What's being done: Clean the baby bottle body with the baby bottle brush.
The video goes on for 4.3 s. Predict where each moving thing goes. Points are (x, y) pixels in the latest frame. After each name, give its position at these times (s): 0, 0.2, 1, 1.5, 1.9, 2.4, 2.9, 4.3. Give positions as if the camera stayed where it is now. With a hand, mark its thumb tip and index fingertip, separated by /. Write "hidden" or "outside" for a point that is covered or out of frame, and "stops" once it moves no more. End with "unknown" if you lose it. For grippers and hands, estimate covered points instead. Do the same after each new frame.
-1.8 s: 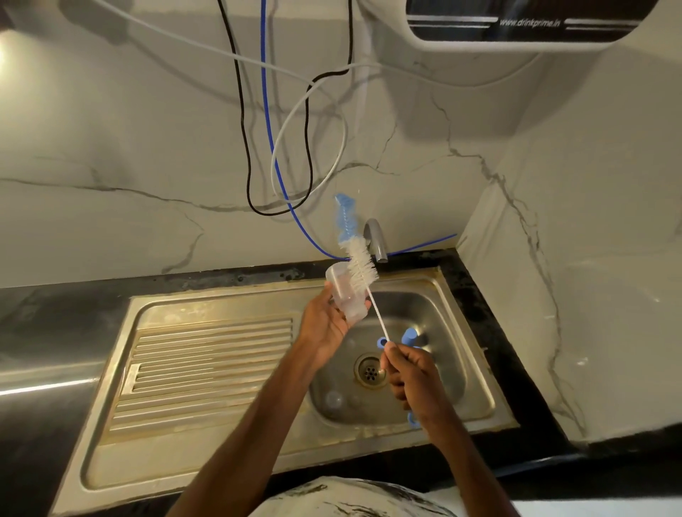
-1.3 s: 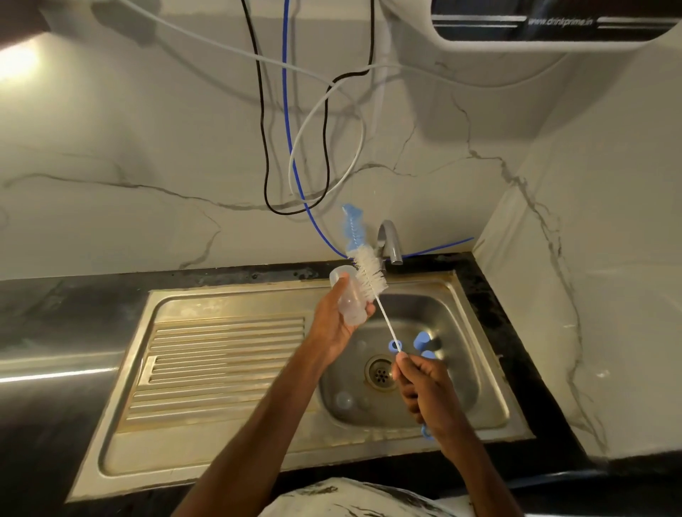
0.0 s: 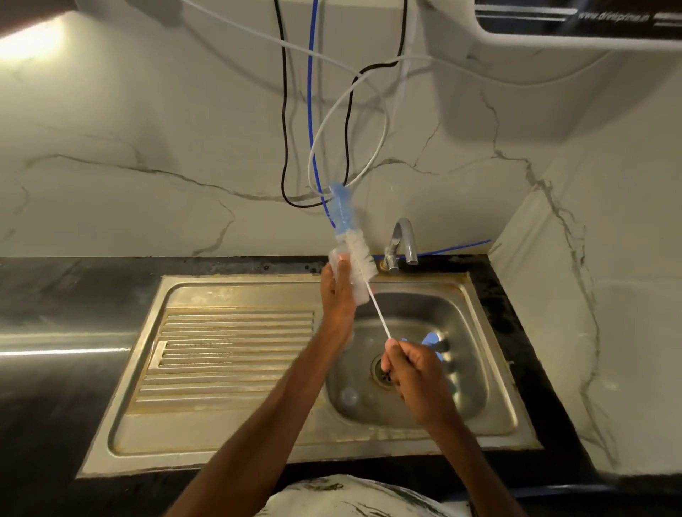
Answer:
blue and white bottle brush: (364, 273) (371, 254) (377, 247) (380, 256) (379, 259) (383, 277) (382, 291) (384, 250)
clear baby bottle body: (352, 277) (360, 277) (369, 278) (368, 276) (358, 280) (356, 277) (354, 277) (370, 277)
left hand: (346, 254)/(356, 259) (352, 259)/(361, 262) (356, 256)/(374, 263) (354, 258)/(370, 261) (359, 258)/(369, 263) (350, 256)/(368, 258) (338, 261)/(357, 262) (363, 261)/(375, 261)
right hand: (390, 342)/(386, 374) (395, 325)/(389, 354) (396, 317)/(390, 345) (400, 328)/(396, 356) (399, 329)/(397, 360) (403, 352)/(404, 384) (406, 361)/(405, 394) (408, 325)/(404, 353)

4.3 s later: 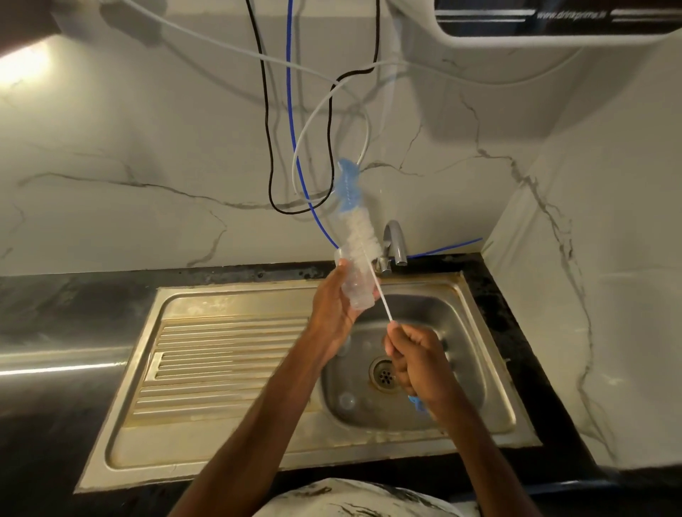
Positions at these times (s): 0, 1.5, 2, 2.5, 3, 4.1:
blue and white bottle brush: (367, 252) (374, 279) (375, 254) (372, 274) (367, 260) (388, 244)
clear baby bottle body: (356, 279) (349, 271) (361, 286) (347, 271) (357, 279) (372, 271)
left hand: (347, 263)/(361, 264) (344, 255)/(359, 257) (366, 272)/(365, 269) (364, 282)/(350, 251) (372, 290)/(359, 256) (378, 288)/(366, 247)
right hand: (393, 325)/(390, 353) (400, 353)/(403, 385) (397, 325)/(397, 357) (408, 337)/(407, 374) (400, 320)/(397, 354) (407, 311)/(404, 339)

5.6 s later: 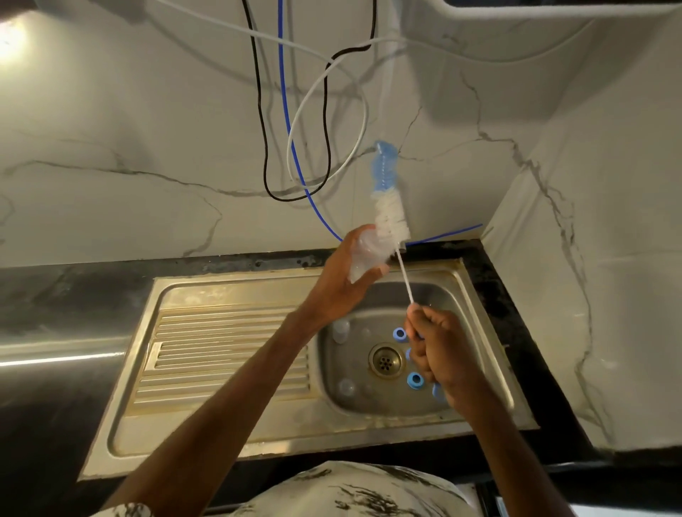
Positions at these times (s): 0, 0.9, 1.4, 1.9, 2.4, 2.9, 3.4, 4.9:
blue and white bottle brush: (395, 239) (371, 257) (356, 268) (369, 255) (376, 246) (387, 244) (392, 239) (366, 239)
clear baby bottle body: (370, 254) (337, 261) (326, 253) (338, 260) (342, 255) (356, 259) (350, 256) (348, 260)
left hand: (386, 269)/(374, 230) (347, 249)/(355, 251) (340, 236)/(353, 236) (353, 242)/(355, 247) (362, 239)/(361, 243) (364, 248)/(368, 254) (369, 252)/(365, 251) (342, 240)/(364, 249)
right hand: (412, 304)/(409, 335) (396, 323)/(390, 354) (387, 336)/(387, 369) (390, 322)/(387, 352) (396, 316)/(394, 346) (402, 317)/(399, 345) (413, 304)/(405, 334) (393, 311)/(388, 329)

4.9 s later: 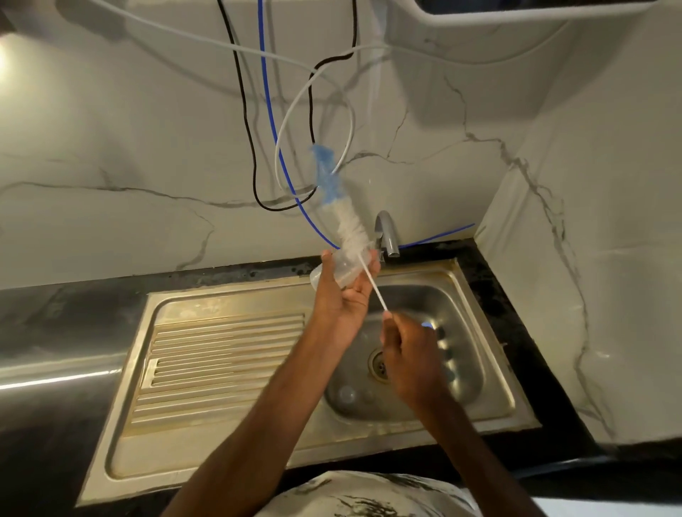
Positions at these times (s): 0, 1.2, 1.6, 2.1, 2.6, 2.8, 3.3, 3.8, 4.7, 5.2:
blue and white bottle brush: (357, 246) (370, 245) (384, 237) (355, 255) (374, 248) (368, 264) (391, 262) (423, 285) (410, 300) (414, 303)
clear baby bottle body: (341, 268) (337, 245) (351, 253) (320, 246) (361, 272) (345, 267) (349, 318) (348, 359) (338, 361) (340, 361)
left hand: (334, 248)/(356, 255) (330, 245)/(356, 250) (341, 250)/(366, 255) (321, 239)/(332, 239) (360, 265)/(370, 264) (348, 259)/(353, 257) (362, 325)/(341, 305) (357, 365)/(340, 344) (348, 370)/(334, 350) (350, 379)/(336, 344)
right hand: (388, 318)/(383, 335) (385, 319)/(387, 349) (394, 308)/(395, 335) (380, 323)/(383, 355) (394, 319)/(393, 344) (392, 332)/(391, 360) (412, 319)/(409, 344) (425, 337)/(416, 357) (414, 344)/(408, 361) (417, 347)/(413, 363)

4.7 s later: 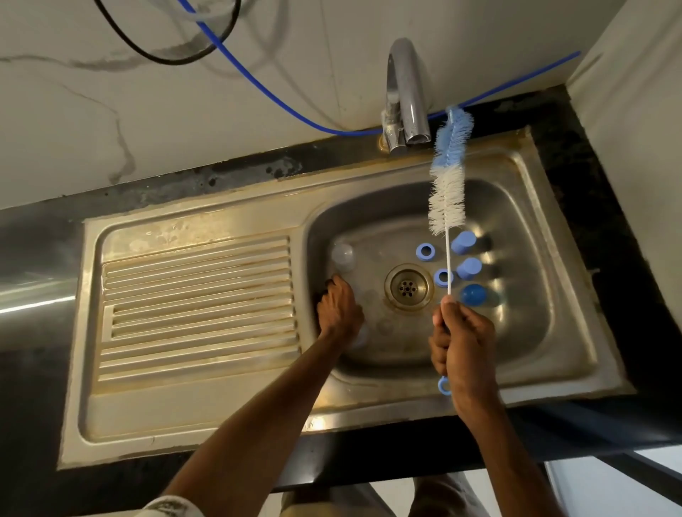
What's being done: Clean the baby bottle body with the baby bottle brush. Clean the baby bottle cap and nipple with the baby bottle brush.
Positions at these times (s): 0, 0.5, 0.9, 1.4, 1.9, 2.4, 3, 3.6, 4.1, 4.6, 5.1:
blue and white bottle brush: (447, 222) (453, 227) (457, 227) (459, 226) (482, 180) (378, 226) (387, 280) (393, 293) (387, 280) (364, 275) (306, 252)
clear baby bottle nipple: hidden hidden hidden (375, 283) (377, 305) (303, 217) (262, 74) (282, 104) (276, 100) (270, 104) (262, 84)
left hand: (355, 304)/(336, 279) (357, 321)/(336, 277) (384, 307)/(387, 294) (375, 296)/(381, 294) (381, 302)/(367, 304) (282, 222)/(313, 205) (237, 43)/(280, 57) (272, 56)/(312, 79) (261, 59)/(298, 74) (268, 72)/(294, 84) (257, 56)/(275, 69)
right hand: (448, 295)/(437, 325) (453, 298)/(444, 328) (458, 298)/(447, 327) (458, 293)/(448, 322) (480, 288)/(453, 324) (441, 387)/(416, 411) (461, 417)/(443, 436) (480, 427)/(469, 436) (463, 405)/(451, 438) (431, 416)/(414, 447) (439, 402)/(433, 465)

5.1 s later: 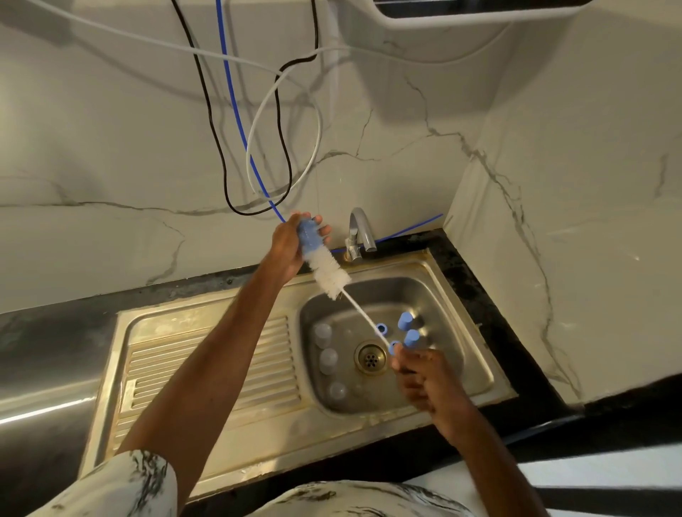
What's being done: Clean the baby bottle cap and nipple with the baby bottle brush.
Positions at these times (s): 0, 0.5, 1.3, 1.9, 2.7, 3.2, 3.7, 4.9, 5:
blue and white bottle brush: (337, 285) (347, 278) (342, 278) (351, 274) (344, 274) (345, 285) (358, 276) (335, 259) (337, 255)
clear baby bottle nipple: (305, 226) (298, 231) (299, 223) (297, 223) (294, 218) (285, 219) (334, 257) (314, 251) (322, 256)
left hand: (303, 216)/(312, 221) (302, 226)/(305, 230) (295, 216)/(309, 216) (295, 212)/(305, 214) (294, 209)/(305, 211) (282, 210)/(294, 206) (338, 257)/(345, 257) (312, 241)/(323, 242) (321, 247)/(335, 248)
right hand: (396, 347)/(397, 369) (406, 335)/(404, 348) (399, 342)/(397, 358) (407, 347)/(402, 364) (396, 343)/(390, 359) (403, 352)/(397, 366) (396, 344)/(380, 358) (374, 318)/(378, 350) (372, 315)/(375, 347)

